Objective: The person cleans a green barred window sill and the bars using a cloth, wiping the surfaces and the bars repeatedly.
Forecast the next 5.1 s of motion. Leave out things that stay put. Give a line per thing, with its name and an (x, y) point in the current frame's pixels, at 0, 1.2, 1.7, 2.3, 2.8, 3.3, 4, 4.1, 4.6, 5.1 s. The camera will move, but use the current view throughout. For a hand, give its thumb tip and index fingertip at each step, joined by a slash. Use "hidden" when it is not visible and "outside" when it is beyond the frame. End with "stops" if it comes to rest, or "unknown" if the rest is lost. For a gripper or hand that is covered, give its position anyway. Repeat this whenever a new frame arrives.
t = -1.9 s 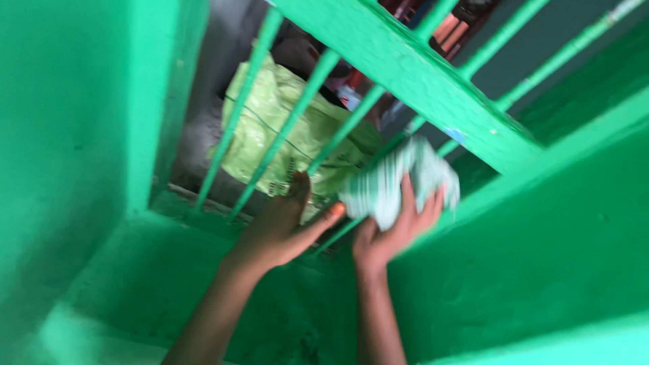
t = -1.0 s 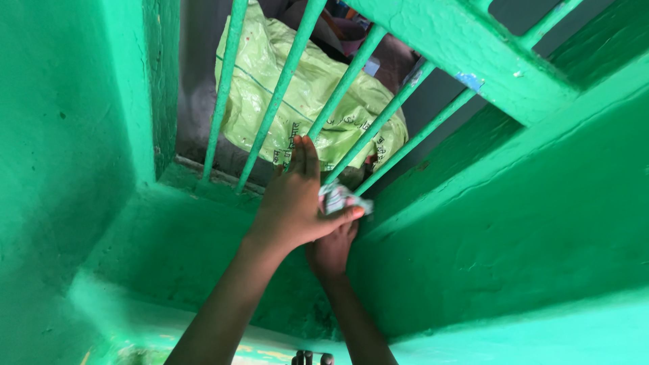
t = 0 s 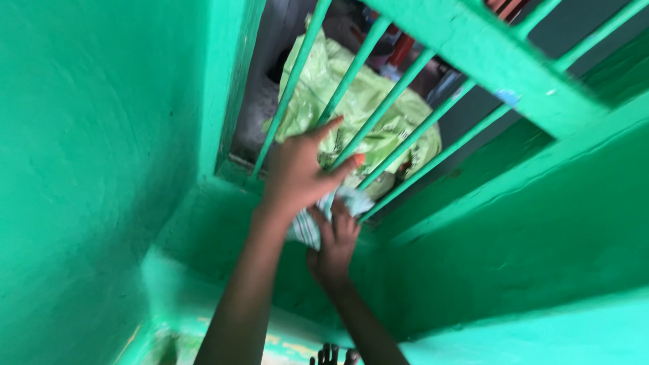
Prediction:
green and white checked cloth: (327, 214) (301, 191) (320, 245) (246, 222) (267, 233) (231, 279) outside outside outside outside
left hand: (363, 165)/(339, 120) (281, 182)/(248, 161) (289, 213)/(256, 187) (335, 193)/(294, 175) (354, 191)/(316, 170) (399, 163)/(383, 133) (287, 81)/(225, 10) (278, 77)/(216, 9) (244, 67)/(182, 5) (265, 92)/(206, 32)
right hand: (316, 244)/(315, 205) (260, 200)/(261, 171) (312, 266)/(306, 235) (242, 262)/(239, 236) (229, 253)/(217, 233) (260, 240)/(255, 215) outside unknown

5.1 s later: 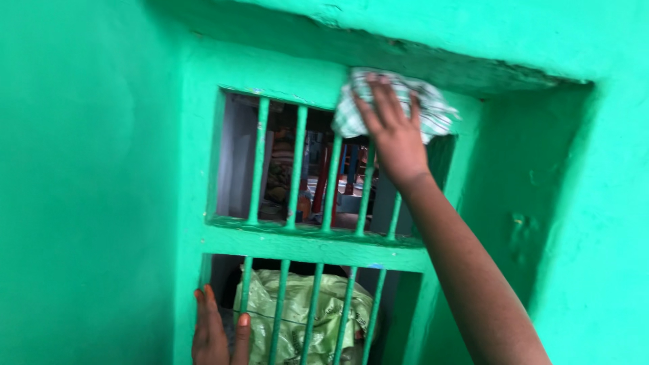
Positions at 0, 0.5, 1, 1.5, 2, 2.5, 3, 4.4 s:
green and white checked cloth: (393, 104) (472, 126) (437, 312) (409, 360) outside outside outside outside
left hand: (245, 313)/(205, 289) (314, 346)/(282, 310) outside outside outside/(359, 351) outside/(365, 353) outside/(369, 350) outside/(368, 354)
right hand: (390, 129)/(355, 91) (477, 163)/(476, 112) (437, 344)/(444, 297) outside/(412, 350) outside outside outside outside

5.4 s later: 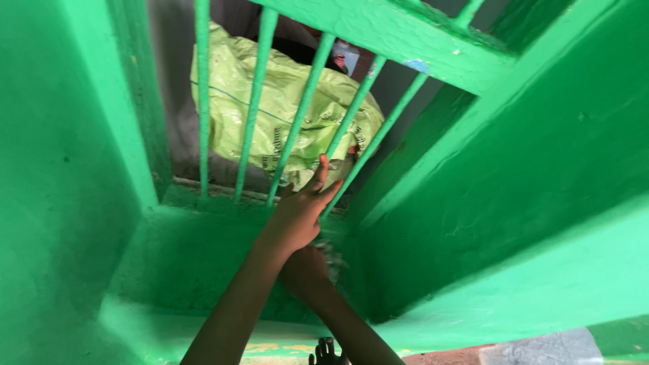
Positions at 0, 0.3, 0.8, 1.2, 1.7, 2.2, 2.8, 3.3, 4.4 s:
green and white checked cloth: (327, 261) (306, 275) (306, 275) (306, 275) (306, 275) (249, 278) (438, 136) outside outside
left hand: (312, 214)/(342, 178) (313, 212)/(344, 180) (313, 211)/(343, 185) (321, 210)/(341, 190) (321, 212)/(342, 192) (322, 212)/(341, 176) (297, 179)/(275, 145) (293, 191)/(283, 161) (315, 227)/(303, 176)
right hand: (279, 272)/(282, 242) (301, 265)/(313, 231) (335, 245)/(346, 214) (333, 232)/(339, 214) (334, 227)/(333, 220) (266, 277)/(262, 269) (390, 166)/(437, 141) outside outside

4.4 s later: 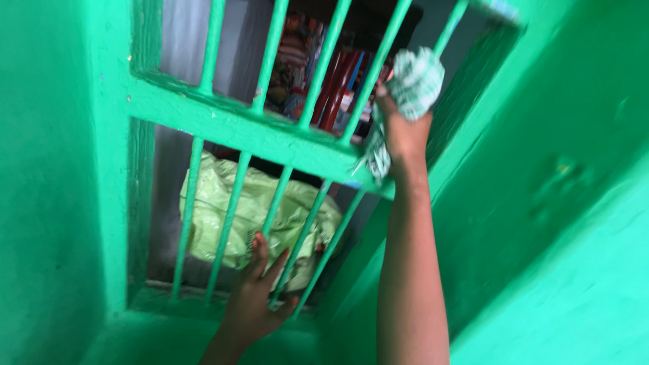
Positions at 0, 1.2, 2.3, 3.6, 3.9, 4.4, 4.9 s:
green and white checked cloth: (409, 91) (416, 100) (426, 101) (399, 14) (375, 16) (368, 52) (335, 100)
left hand: (292, 296)/(284, 250) (320, 95)/(352, 30) (317, 99)/(339, 31) (315, 102)/(334, 38) (303, 83)/(320, 16) (304, 98)/(319, 30) (297, 100)/(315, 32)
right hand: (381, 92)/(388, 86) (383, 100)/(382, 98) (396, 118)/(456, 96) (378, 47)/outside (368, 65)/outside (363, 85)/(390, 12) (313, 131)/(363, 78)

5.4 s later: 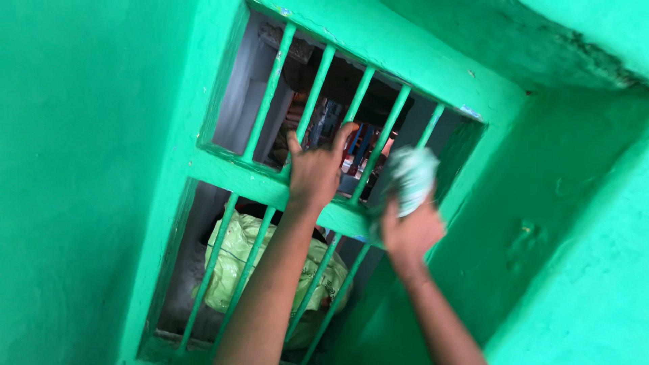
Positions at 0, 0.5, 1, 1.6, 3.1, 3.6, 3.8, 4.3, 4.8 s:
green and white checked cloth: (408, 180) (415, 131) (413, 130) (414, 134) (426, 173) (420, 173) (420, 171) (424, 174) (428, 177)
left hand: (328, 167)/(348, 118) (324, 161)/(344, 118) (321, 152)/(353, 112) (317, 153)/(354, 112) (334, 158)/(365, 116) (344, 167)/(368, 116) (346, 166)/(368, 117) (348, 167)/(371, 120) (356, 167)/(374, 119)
right hand: (390, 187)/(429, 166) (410, 160)/(444, 114) (404, 167)/(442, 128) (404, 168)/(442, 129) (462, 168)/(417, 155) (440, 160)/(412, 159) (442, 157)/(412, 158) (444, 162)/(414, 162) (447, 164)/(417, 164)

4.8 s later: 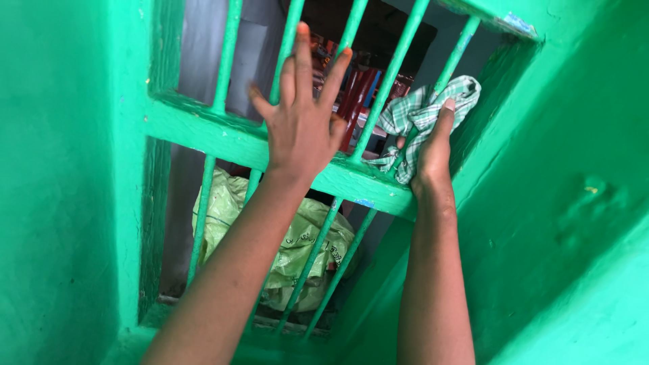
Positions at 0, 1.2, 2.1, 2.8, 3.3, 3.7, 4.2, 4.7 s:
green and white checked cloth: (428, 120) (398, 51) (394, 109) (373, 137) (377, 141) (379, 143) (386, 143) (384, 154)
left hand: (333, 116)/(346, 44) (316, 76)/(328, 18) (315, 85)/(335, 9) (312, 85)/(335, 18) (312, 88)/(334, 22) (316, 90)/(338, 24) (321, 179)/(324, 129) (298, 176)/(314, 144)
right hand: (453, 99)/(413, 105) (373, 74)/(433, 1) (335, 104)/(372, 48) (337, 146)/(380, 122) (338, 148)/(378, 134) (339, 149)/(381, 136) (348, 150)/(393, 133) (348, 159)/(382, 139)

